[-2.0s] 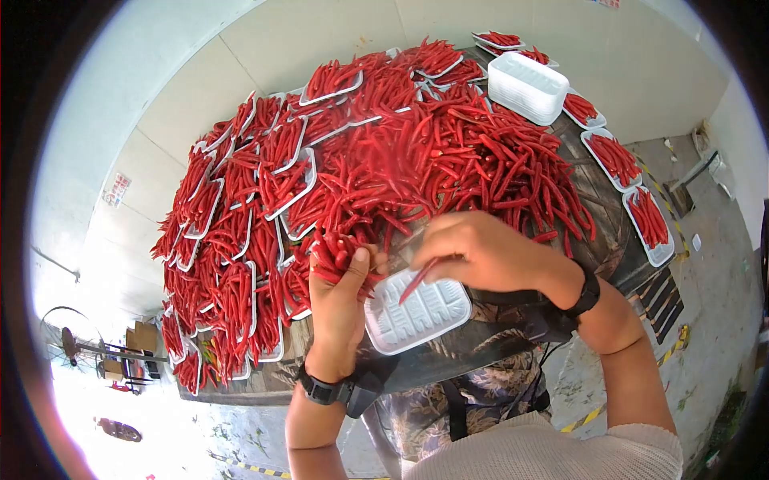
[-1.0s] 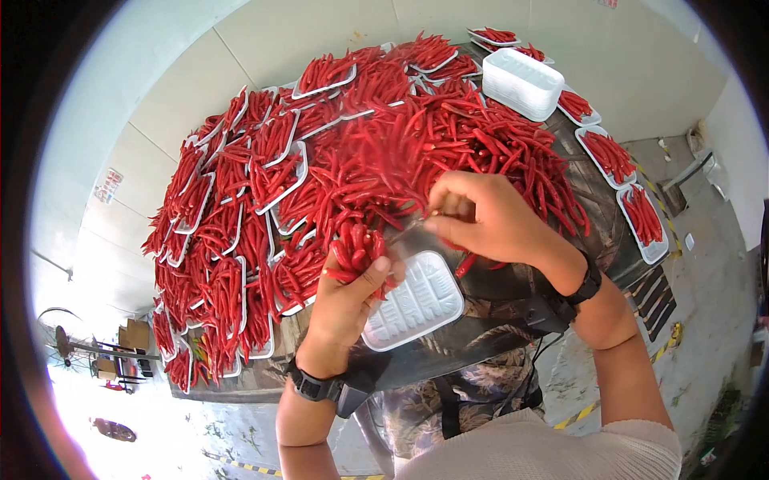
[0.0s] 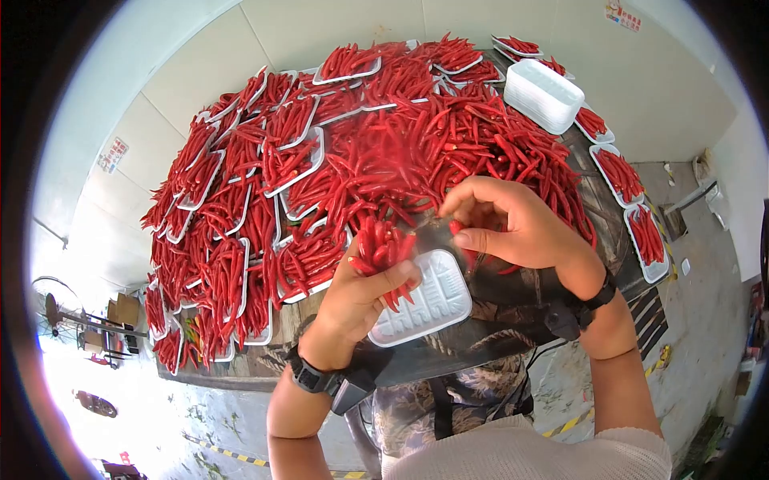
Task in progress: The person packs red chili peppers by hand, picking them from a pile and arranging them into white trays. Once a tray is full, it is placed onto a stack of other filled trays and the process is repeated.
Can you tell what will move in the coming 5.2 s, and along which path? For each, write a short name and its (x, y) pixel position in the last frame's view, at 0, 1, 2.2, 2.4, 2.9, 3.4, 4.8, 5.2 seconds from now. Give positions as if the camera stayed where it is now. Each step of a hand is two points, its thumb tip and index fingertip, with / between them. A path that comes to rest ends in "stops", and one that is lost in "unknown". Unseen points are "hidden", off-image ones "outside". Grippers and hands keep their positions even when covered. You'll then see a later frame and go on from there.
large bunch of red chili peppers: (383, 251) (424, 288) (414, 294) (412, 295) (417, 293) (417, 301) stops
small bunch of red chili peppers: hidden hidden hidden hidden hidden (405, 257) (394, 257) (376, 245)
left hand: (407, 267)/(400, 236) (426, 302)/(428, 264) (387, 335)/(387, 294) (376, 336)/(372, 318) (396, 322)/(392, 311) (395, 252)/(407, 265) (405, 261)/(414, 247) (388, 248)/(391, 257)
right hand: (457, 247)/(451, 230) (439, 245)/(428, 230) (488, 217)/(485, 213) (483, 221)/(482, 221) (471, 214)/(473, 207) (427, 269)/(420, 261) (418, 264)/(415, 248) (510, 188)/(497, 183)

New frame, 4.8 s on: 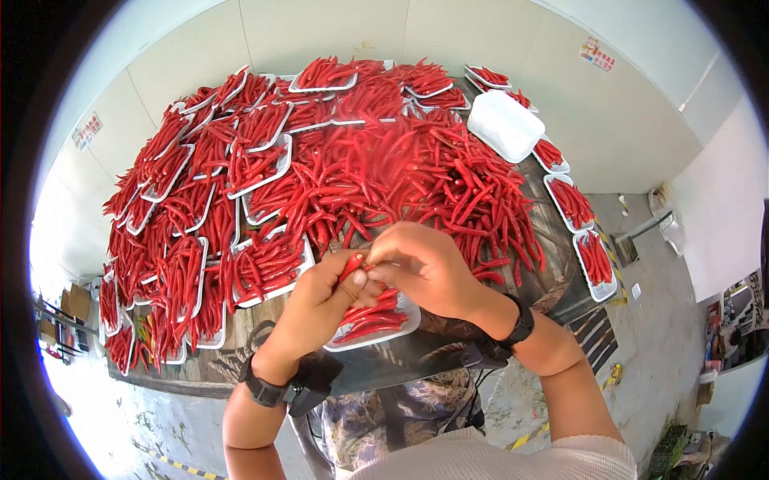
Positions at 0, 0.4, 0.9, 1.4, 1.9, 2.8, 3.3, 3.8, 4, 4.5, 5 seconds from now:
small bunch of red chili peppers: (352, 266) (335, 254) (341, 255) (333, 252) (339, 255) (291, 237) (296, 239) (343, 256) (319, 251) (375, 289) (359, 289)
red chili pepper: hidden hidden hidden hidden hidden (339, 280) (368, 264) hidden hidden hidden hidden
left hand: (362, 271)/(371, 258) (347, 257)/(349, 266) (343, 253)/(357, 258) (340, 254)/(349, 249) (348, 257)/(354, 249) (305, 231)/(311, 233) (308, 233)/(314, 234) (348, 260)/(354, 245) (335, 256)/(336, 244) (379, 304)/(375, 277) (369, 312)/(360, 276)
right hand: (375, 274)/(374, 258) (465, 209)/(453, 204) (378, 304)/(362, 295) (422, 218)/(428, 205) (383, 261)/(381, 251) (353, 273)/(338, 262) (373, 260)/(362, 249) (361, 282)/(367, 270) (377, 253)/(382, 250) (386, 259)/(382, 252) (382, 285)/(375, 267)

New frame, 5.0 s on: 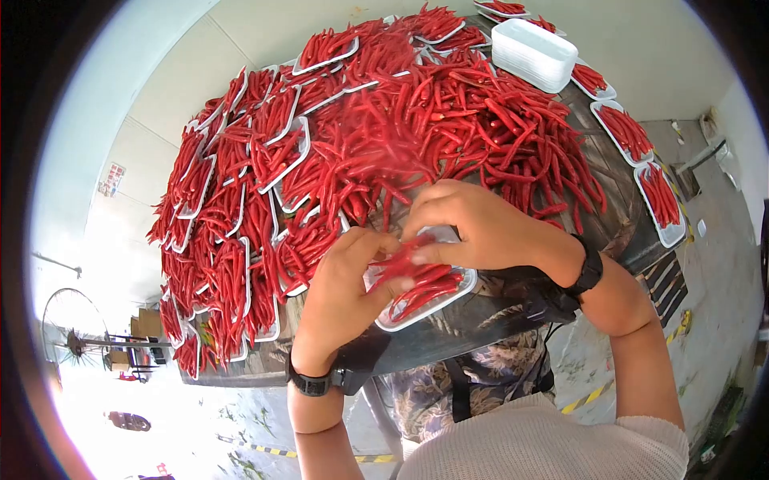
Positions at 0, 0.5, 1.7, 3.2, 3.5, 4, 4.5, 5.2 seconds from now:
white plastic tray: (421, 281) (421, 281) (428, 272) (592, 57) stops
large bunch of red chili peppers: (423, 287) (423, 287) (430, 272) (587, 57) stops
left hand: (412, 285)/(397, 248) (403, 274)/(400, 254) (332, 216)/(331, 214) (373, 236)/(369, 234) (376, 237)/(369, 232) (380, 239)/(371, 233) (380, 239)/(373, 233) (384, 238)/(379, 233)
right hand: (421, 253)/(412, 234) (423, 258)/(422, 245) (461, 304)/(413, 220) (575, 72)/(593, 57) (578, 77)/(586, 56) (588, 80)/(589, 53) (580, 62)/(588, 47) (564, 41)/(566, 42)

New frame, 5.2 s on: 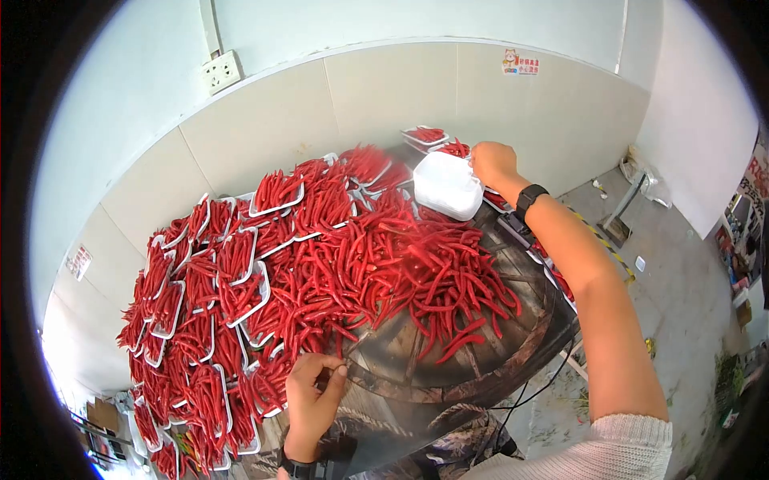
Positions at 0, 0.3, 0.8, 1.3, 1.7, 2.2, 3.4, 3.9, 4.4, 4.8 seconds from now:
white plastic tray: (448, 180) (448, 177) (452, 158) (448, 171) (400, 254) (384, 402) stops
red chili pepper: hidden hidden hidden hidden hidden hidden (423, 253) (350, 374) (348, 376) (338, 371)
left hand: (342, 370)/(337, 366) (340, 369)/(336, 365) (340, 368)/(336, 365) (339, 368)/(335, 365) (308, 355)/(305, 353) (363, 390)/(354, 370) (370, 379)/(363, 367) (362, 373)/(358, 358) (363, 371)/(361, 368) (353, 366)/(354, 364)
right hand: (475, 165)/(477, 165) (475, 161)/(479, 162) (481, 144)/(489, 149) (475, 151)/(483, 155) (423, 227)/(427, 225) (436, 245)/(440, 227) (419, 252)/(425, 244) (365, 367)/(362, 351) (431, 256)/(437, 251) (420, 263)/(420, 258)

